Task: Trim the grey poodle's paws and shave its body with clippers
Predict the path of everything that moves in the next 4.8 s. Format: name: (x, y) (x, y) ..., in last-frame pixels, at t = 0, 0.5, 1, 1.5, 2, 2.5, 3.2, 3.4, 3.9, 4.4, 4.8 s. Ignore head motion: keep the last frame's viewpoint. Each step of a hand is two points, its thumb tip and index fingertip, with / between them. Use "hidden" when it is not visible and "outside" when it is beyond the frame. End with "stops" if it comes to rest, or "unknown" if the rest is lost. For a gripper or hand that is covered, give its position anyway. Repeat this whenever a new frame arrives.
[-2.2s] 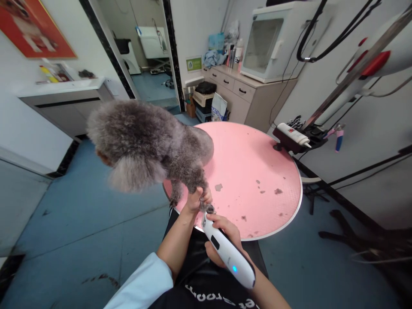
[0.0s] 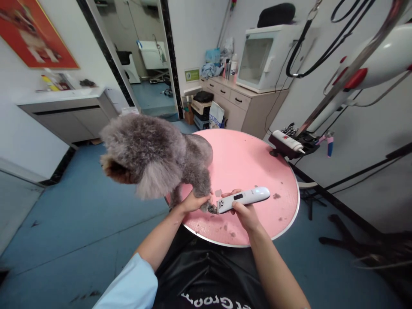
white and black electric clippers: (243, 199) (237, 188) (240, 189) (240, 191) (238, 188) (238, 189) (234, 186) (243, 179) (232, 185) (235, 187) (230, 192)
grey poodle: (162, 158) (161, 158) (160, 158) (153, 164) (147, 161) (148, 159) (147, 157) (147, 154) stops
left hand: (214, 196)/(212, 194) (213, 189)/(213, 197) (213, 190)/(214, 194) (213, 188)/(213, 195) (213, 185)/(212, 191) (211, 186)/(210, 193) (209, 185)/(209, 189) (210, 185)/(211, 188) stops
right hand: (230, 202)/(232, 195) (227, 193)/(227, 186) (230, 189)/(231, 186) (226, 191)/(230, 187) (223, 190)/(228, 187) (227, 194)/(230, 186) (233, 187)/(229, 182) (239, 182)/(236, 177) (223, 192)/(225, 184) (223, 195)/(224, 187) (223, 201)/(223, 190)

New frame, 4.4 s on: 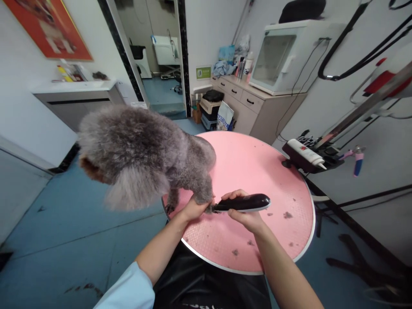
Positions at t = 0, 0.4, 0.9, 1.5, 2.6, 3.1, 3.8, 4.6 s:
white and black electric clippers: (241, 203) (235, 208) (240, 202) (241, 202) (240, 200) (238, 202) (246, 191) (248, 220)
right hand: (226, 212)/(228, 201) (226, 219)/(226, 204) (230, 208)/(232, 197) (230, 211)/(231, 199) (226, 202)/(232, 196) (226, 208)/(231, 200) (241, 193)/(242, 191) (240, 215)/(240, 209)

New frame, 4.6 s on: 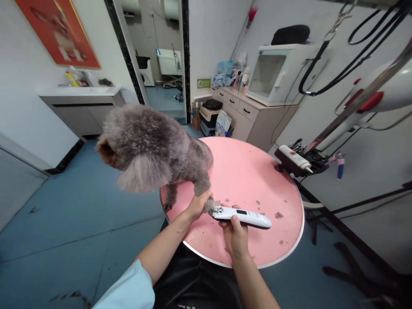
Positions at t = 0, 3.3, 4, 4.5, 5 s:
white and black electric clippers: (242, 217) (227, 227) (232, 235) (230, 237) (222, 235)
grey poodle: (158, 150) (242, 164) (243, 160) (243, 160) (246, 160)
right hand: (235, 212)/(235, 207) (223, 218)/(218, 217) (214, 223)/(227, 217) (213, 222)/(222, 214) (210, 223)/(217, 216)

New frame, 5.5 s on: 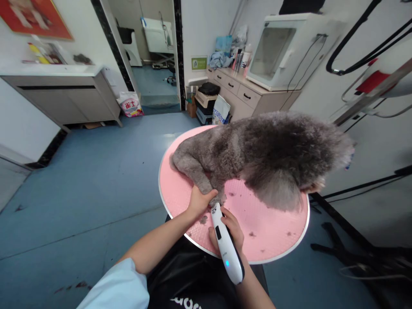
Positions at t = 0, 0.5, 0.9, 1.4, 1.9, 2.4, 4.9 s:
white and black electric clippers: (226, 243) (223, 239) (224, 250) (221, 247) (225, 249) (242, 234) (248, 225)
left hand: (218, 189)/(213, 185) (219, 190)/(214, 185) (219, 187)/(216, 188) (221, 186)/(216, 187) (221, 187)/(216, 184) (220, 189)/(215, 186) (213, 191)/(208, 192)
right hand: (214, 227)/(219, 221) (213, 225)/(216, 217) (214, 229)/(221, 223) (215, 229)/(219, 222) (213, 228)/(222, 220) (224, 223)/(236, 214) (233, 214)/(236, 208)

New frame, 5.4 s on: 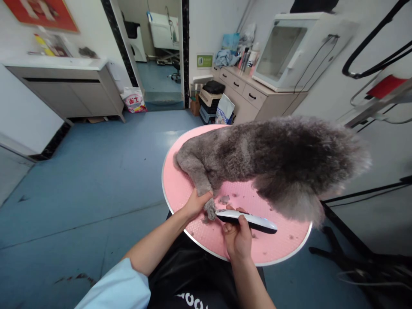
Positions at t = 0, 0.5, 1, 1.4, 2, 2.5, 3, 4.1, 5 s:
white and black electric clippers: (247, 221) (241, 213) (242, 210) (239, 210) (238, 210) (251, 220) (231, 238) (235, 250) (246, 250)
left hand: (215, 190)/(210, 191) (214, 190)/(210, 192) (215, 189)/(211, 192) (213, 189)/(209, 189) (213, 188)/(209, 189) (215, 190)/(211, 189) (218, 191)/(211, 192) (226, 193)/(217, 187) (226, 202)/(214, 187)
right hand: (238, 212)/(237, 209) (236, 205)/(232, 203) (232, 204)/(232, 199) (234, 203)/(230, 203) (233, 202)/(229, 201) (237, 210)/(240, 207) (213, 223)/(224, 215) (219, 237)/(229, 227) (228, 239)/(232, 228)

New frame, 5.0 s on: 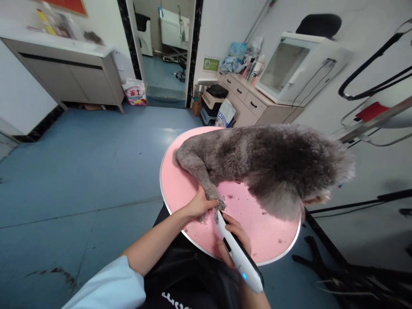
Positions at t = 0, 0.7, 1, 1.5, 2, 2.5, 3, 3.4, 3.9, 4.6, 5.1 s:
white and black electric clippers: (238, 250) (232, 251) (232, 249) (242, 230) (251, 244) (235, 247) (227, 244) (224, 243) (251, 239) (239, 240) (223, 240)
right hand: (220, 238)/(225, 228) (220, 234)/(228, 227) (219, 232)/(228, 224) (226, 225)/(225, 211) (233, 231)/(242, 226) (218, 231)/(231, 226) (214, 227)/(223, 222) (213, 225)/(219, 220) (234, 227)/(238, 219) (222, 223)/(232, 218) (212, 230)/(227, 220)

